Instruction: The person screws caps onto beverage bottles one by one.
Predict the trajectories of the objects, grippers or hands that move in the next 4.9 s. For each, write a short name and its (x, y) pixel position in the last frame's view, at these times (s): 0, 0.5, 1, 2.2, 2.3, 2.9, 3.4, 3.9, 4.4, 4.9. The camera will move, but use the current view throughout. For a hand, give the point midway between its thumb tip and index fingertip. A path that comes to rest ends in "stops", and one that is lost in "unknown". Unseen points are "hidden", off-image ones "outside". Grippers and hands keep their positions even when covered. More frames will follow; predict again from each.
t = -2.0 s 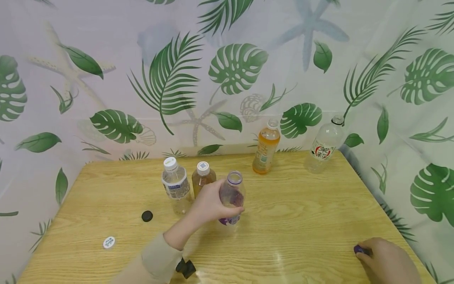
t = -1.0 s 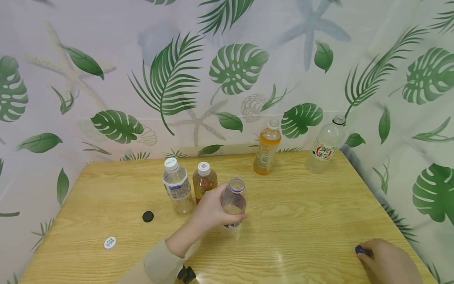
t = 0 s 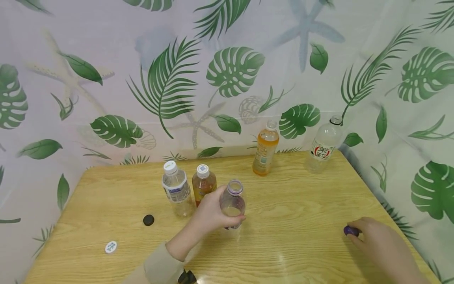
purple bottle cap: (350, 230) (321, 208) (298, 196) (245, 181) (243, 181) (235, 185) stops
right hand: (343, 228) (317, 206) (296, 193) (248, 178) (246, 179) (241, 182) stops

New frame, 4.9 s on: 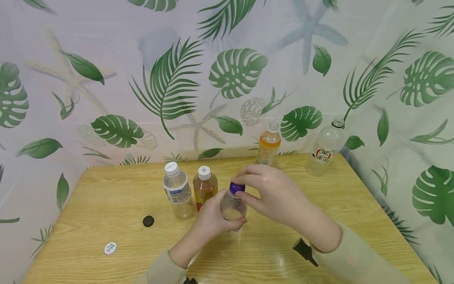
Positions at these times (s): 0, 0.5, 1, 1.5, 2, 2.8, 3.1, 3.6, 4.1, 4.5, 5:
right hand: (241, 186) (243, 187) (243, 185) (243, 188) (243, 185) (244, 187) (244, 187) (241, 186) (238, 186) (243, 188) (244, 202)

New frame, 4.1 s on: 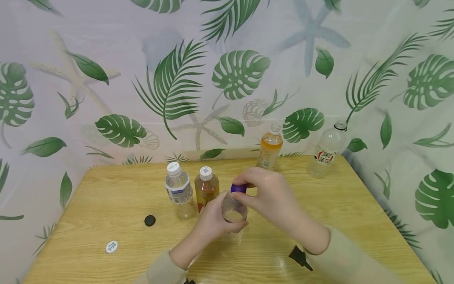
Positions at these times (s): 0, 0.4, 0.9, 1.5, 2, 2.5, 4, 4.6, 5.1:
clear bottle with purple label: (234, 210) (234, 210) (234, 210) (234, 211) (234, 211) (237, 201) (233, 185) stops
purple bottle cap: (238, 189) (239, 189) (239, 189) (238, 190) (238, 191) (240, 180) (236, 160) stops
left hand: (249, 202) (249, 203) (247, 203) (246, 204) (238, 208) (237, 202) (236, 196) stops
right hand: (239, 187) (244, 189) (245, 203) (243, 204) (243, 204) (245, 194) (243, 177) stops

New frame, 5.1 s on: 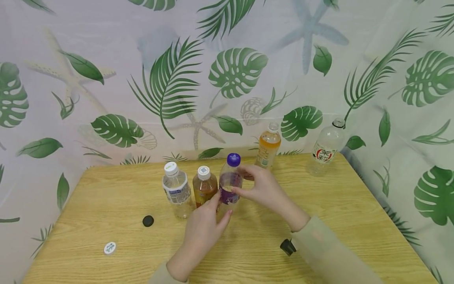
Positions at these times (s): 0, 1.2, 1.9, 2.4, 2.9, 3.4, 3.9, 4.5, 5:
left hand: (233, 196) (235, 195) (230, 193) (213, 189) (191, 189) (164, 191) (149, 201) (138, 221) (135, 234)
right hand: (240, 176) (242, 168) (249, 155) (260, 147) (271, 140) (282, 135) (283, 138) (280, 143) (271, 146)

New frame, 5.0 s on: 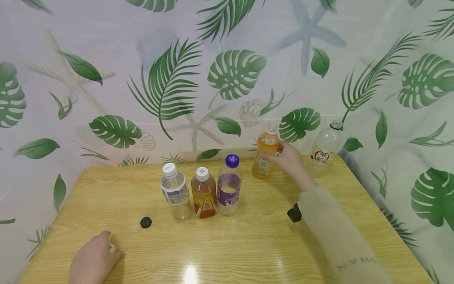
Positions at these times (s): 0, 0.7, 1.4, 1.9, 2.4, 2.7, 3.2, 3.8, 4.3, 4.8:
tall bottle of orange tea: (265, 152) (266, 152) (267, 151) (266, 152) (267, 152) (271, 150) (272, 141) (273, 129) hidden (254, 171)
right hand: (270, 148) (267, 150) (267, 150) (268, 150) (269, 149) (272, 149) (275, 140) (274, 129) (269, 138) (256, 162)

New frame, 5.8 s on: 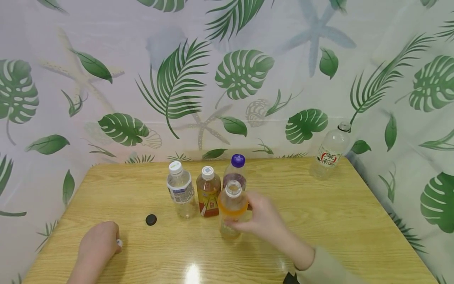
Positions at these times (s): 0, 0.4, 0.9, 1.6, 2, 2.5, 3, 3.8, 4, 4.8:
tall bottle of orange tea: (232, 211) (232, 215) (232, 216) (231, 217) stops
white bottle cap with green print: (119, 243) (119, 243) (120, 243) (119, 243) (120, 243) (119, 243) (128, 240) (166, 215) (177, 210) (213, 190)
left hand: (133, 238) (133, 238) (133, 238) (134, 237) (134, 238) (134, 238) (145, 234) (179, 215) (187, 209) (215, 187)

